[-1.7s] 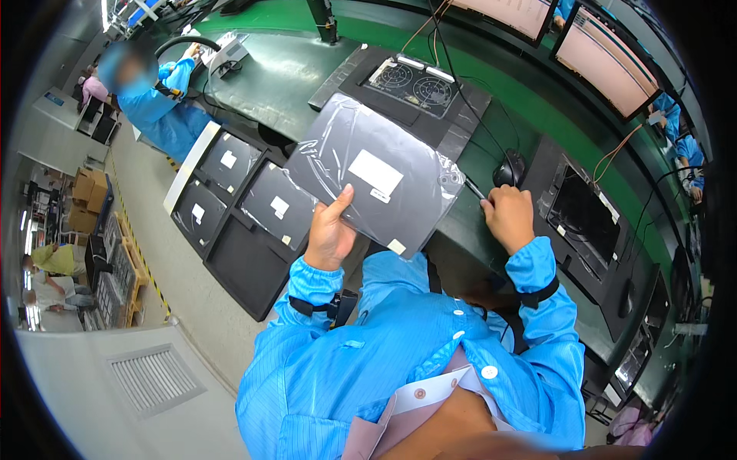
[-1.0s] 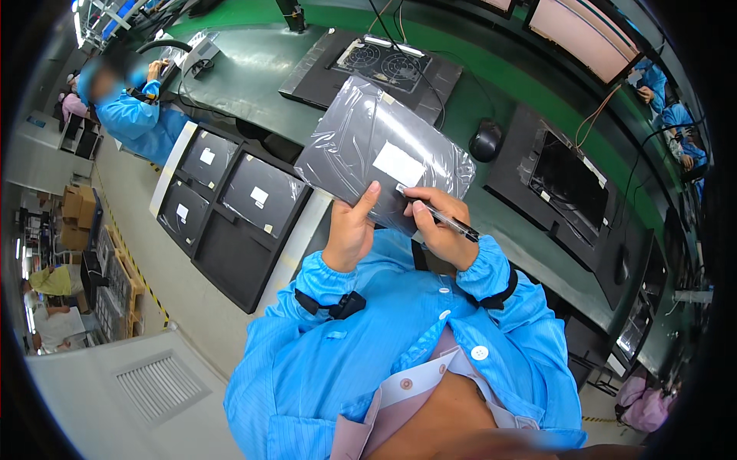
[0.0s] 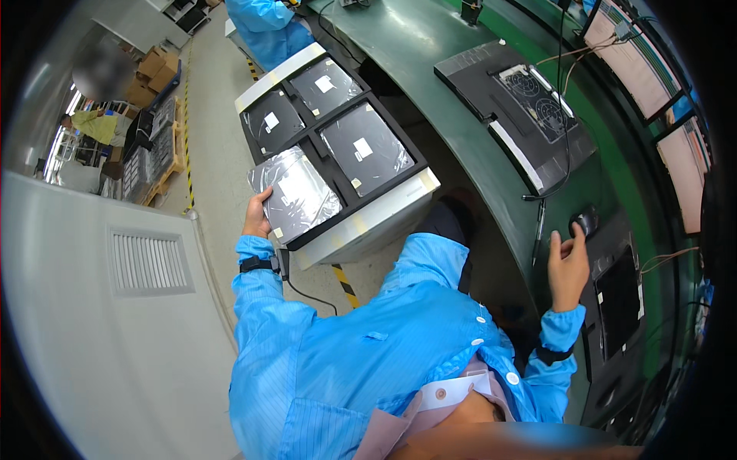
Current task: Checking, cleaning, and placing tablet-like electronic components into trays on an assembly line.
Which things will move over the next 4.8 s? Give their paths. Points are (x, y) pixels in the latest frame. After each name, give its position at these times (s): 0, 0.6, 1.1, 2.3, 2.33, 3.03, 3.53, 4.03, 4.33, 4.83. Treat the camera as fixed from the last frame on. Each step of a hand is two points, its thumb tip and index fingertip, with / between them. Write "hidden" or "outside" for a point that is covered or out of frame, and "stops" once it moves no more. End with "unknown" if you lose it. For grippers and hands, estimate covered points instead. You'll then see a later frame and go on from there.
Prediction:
film-wrapped tablet: (295, 193) (305, 189) (283, 148) stops
film-wrapped tablet: hidden hidden hidden (622, 417) (622, 417) (619, 409) (622, 418) (599, 307) (514, 204) (448, 134)
left hand: (269, 186)/(278, 183) (297, 182)/(277, 163) (367, 202)/(358, 181) (482, 190)/(484, 186) (489, 195)/(492, 191) (511, 210)/(514, 207) (512, 213)/(514, 211) (574, 277)/(583, 295) (469, 228)/(488, 216) (431, 149)/(445, 149)
right hand: (555, 237)/(573, 225) (571, 218)/(594, 209) (573, 213)/(591, 205) (593, 426)/(589, 429) (594, 429)/(590, 431) (611, 429)/(605, 431) (621, 429)/(619, 427) (613, 352)/(616, 340) (559, 217)/(551, 206) (533, 213)/(531, 200)

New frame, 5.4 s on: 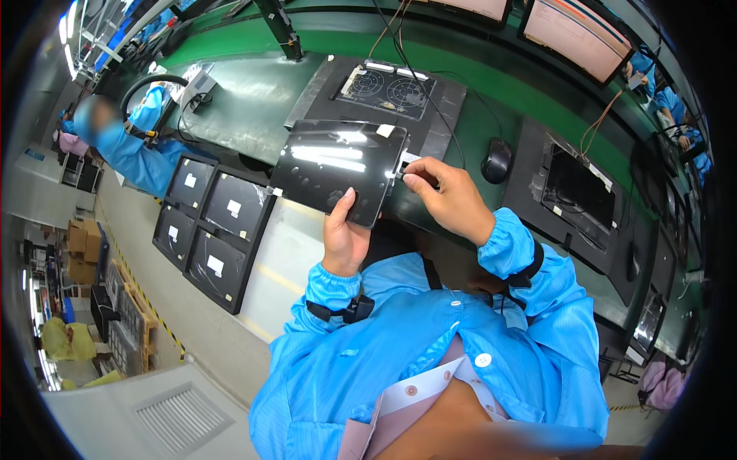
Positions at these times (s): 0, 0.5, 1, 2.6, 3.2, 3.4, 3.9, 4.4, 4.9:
black pen: (452, 204) (452, 204) (452, 204) (452, 204) (452, 204) (452, 204) (452, 204) (463, 222) (450, 232)
film-wrapped tablet: (340, 170) (345, 167) (373, 132) (393, 98) stops
film-wrapped tablet: (579, 193) (579, 193) (579, 193) (579, 193) (571, 192) (572, 198) (592, 202) (388, 189) (389, 178)
black cable with black plug: (412, 172) (419, 177) (461, 123) stops
black cable with white plug: (612, 225) (612, 225) (612, 225) (612, 225) (607, 218) (609, 225) (608, 233) (605, 243) (603, 254)
left hand: (347, 190)/(357, 184) (363, 195)/(367, 180) (404, 152)/(405, 144) (358, 138)/(345, 120) (559, 234)/(569, 202) (571, 240)/(576, 210) (571, 219)/(593, 198) (350, 199)/(364, 184) (390, 209)/(400, 191)
right hand: (410, 180)/(409, 173) (415, 184)/(416, 183) (431, 172)/(439, 148) (495, 218)/(500, 195) (608, 227)/(607, 214) (608, 225)/(609, 217) (639, 225)/(643, 213) (455, 220)/(468, 214) (422, 215)/(423, 206)

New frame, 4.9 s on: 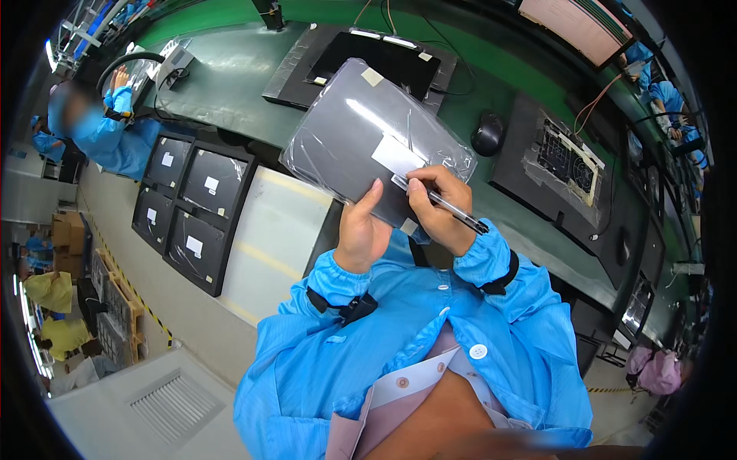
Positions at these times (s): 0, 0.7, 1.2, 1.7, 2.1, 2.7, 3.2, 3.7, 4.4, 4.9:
black pen: (441, 205) (471, 195) hidden hidden hidden (444, 158) stops
film-wrapped tablet: (374, 147) (365, 147) (391, 161) (423, 152) (400, 131) (197, 353) (264, 277) (291, 210) (284, 220) (284, 220)
black foam tray: (586, 355) (586, 355) (586, 355) (534, 362) (589, 388) (305, 162) (284, 251) stops
left hand: (376, 180)/(387, 161) (351, 181)/(365, 167) (350, 168)/(361, 154) (379, 153)/(391, 141) (340, 132)/(357, 116) (195, 369)/(187, 349) (252, 282)/(258, 267) (280, 215)/(287, 204) (334, 273)/(305, 258) (306, 269)/(285, 249)
right hand: (410, 186)/(411, 177) (434, 164)/(434, 161) (541, 191)/(555, 176) (527, 384)/(515, 393) (572, 417)/(568, 416) (394, 196)/(375, 187) (327, 269)/(327, 279) (338, 278)/(344, 278) (339, 207)/(343, 219) (362, 268)/(356, 248)

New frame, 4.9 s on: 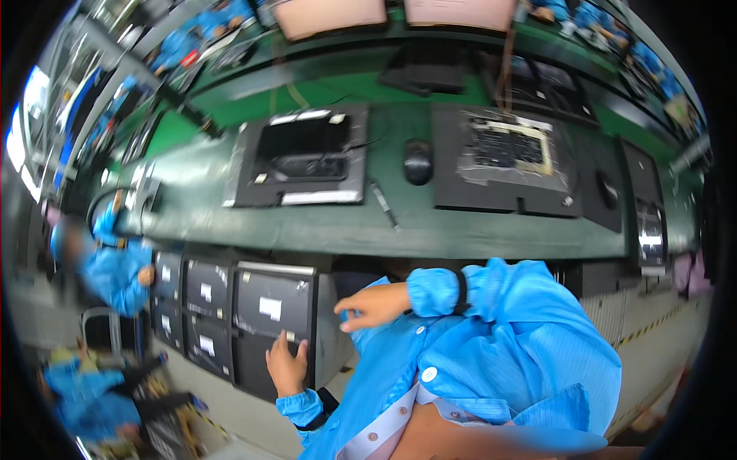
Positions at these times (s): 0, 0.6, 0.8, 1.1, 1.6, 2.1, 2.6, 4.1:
black foam tray: (541, 86) (541, 86) (541, 86) (506, 77) (541, 81) (654, 174) (651, 210) (651, 210)
film-wrapped tablet: (578, 96) (578, 96) (589, 104) (605, 115) (624, 131) (639, 144) (643, 168) (433, 231)
left hand: (308, 342)/(285, 329) (430, 241)/(431, 237) (441, 236)/(438, 234) (438, 231)/(435, 232) (428, 239)/(428, 241) (421, 244)/(423, 244) (416, 239)/(417, 241) (433, 245)/(446, 232)
right hand: (347, 329)/(342, 312) (598, 118)/(598, 118) (544, 89)/(540, 77) (427, 51)/(417, 46) (581, 91)/(572, 88) (676, 231)/(671, 222) (653, 227)/(652, 236) (592, 192)/(600, 183)

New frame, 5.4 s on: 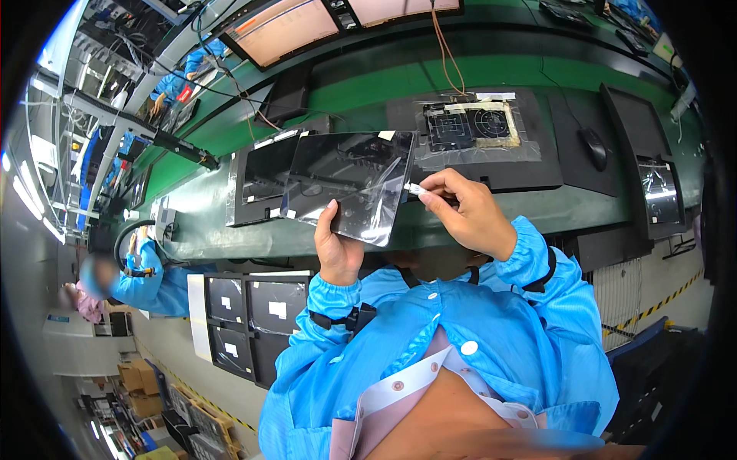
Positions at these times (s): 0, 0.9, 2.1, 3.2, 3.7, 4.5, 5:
film-wrapped tablet: (348, 184) (369, 193) (486, 148) (482, 132) stops
black cable with white plug: (417, 190) (445, 219) hidden (540, 130) stops
left hand: (330, 202)/(341, 191) (360, 212)/(362, 200) (468, 190)/(451, 144) (455, 174)/(435, 144) (314, 214)/(304, 205) (331, 208)/(301, 196) (327, 308)/(294, 304)
right hand: (427, 198)/(427, 190) (441, 163)/(447, 148) (524, 139)/(526, 117) (530, 165)/(536, 143) (549, 150)/(553, 142) (557, 144)/(562, 138) (559, 144)/(564, 138)

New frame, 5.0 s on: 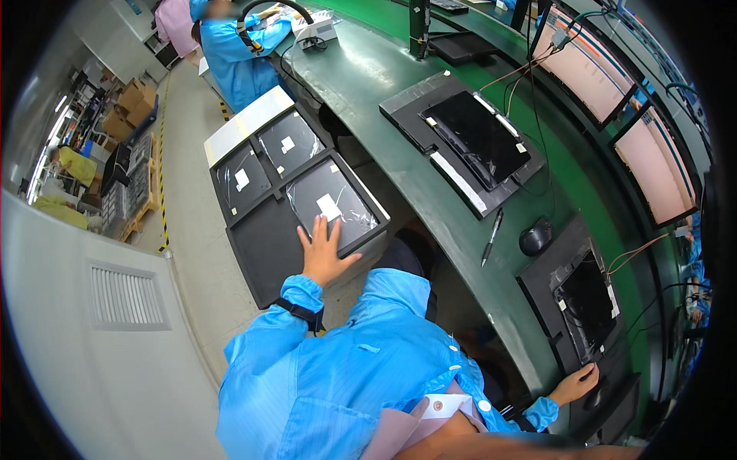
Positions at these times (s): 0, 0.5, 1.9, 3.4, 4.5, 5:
film-wrapped tablet: (476, 138) (476, 138) (476, 138) (476, 138) (475, 138) (496, 171)
black foam tray: hidden hidden (533, 446) outside stops
left hand: (358, 253)/(341, 220) (338, 247)/(328, 220) (476, 216)/(483, 190) (481, 218)/(487, 191) (452, 165)/(453, 165) (464, 192)/(477, 175)
right hand: (591, 364)/(595, 364) (586, 366)/(590, 365) (513, 435)/(508, 451) outside (509, 179)/(515, 177) (537, 263)/(571, 237)

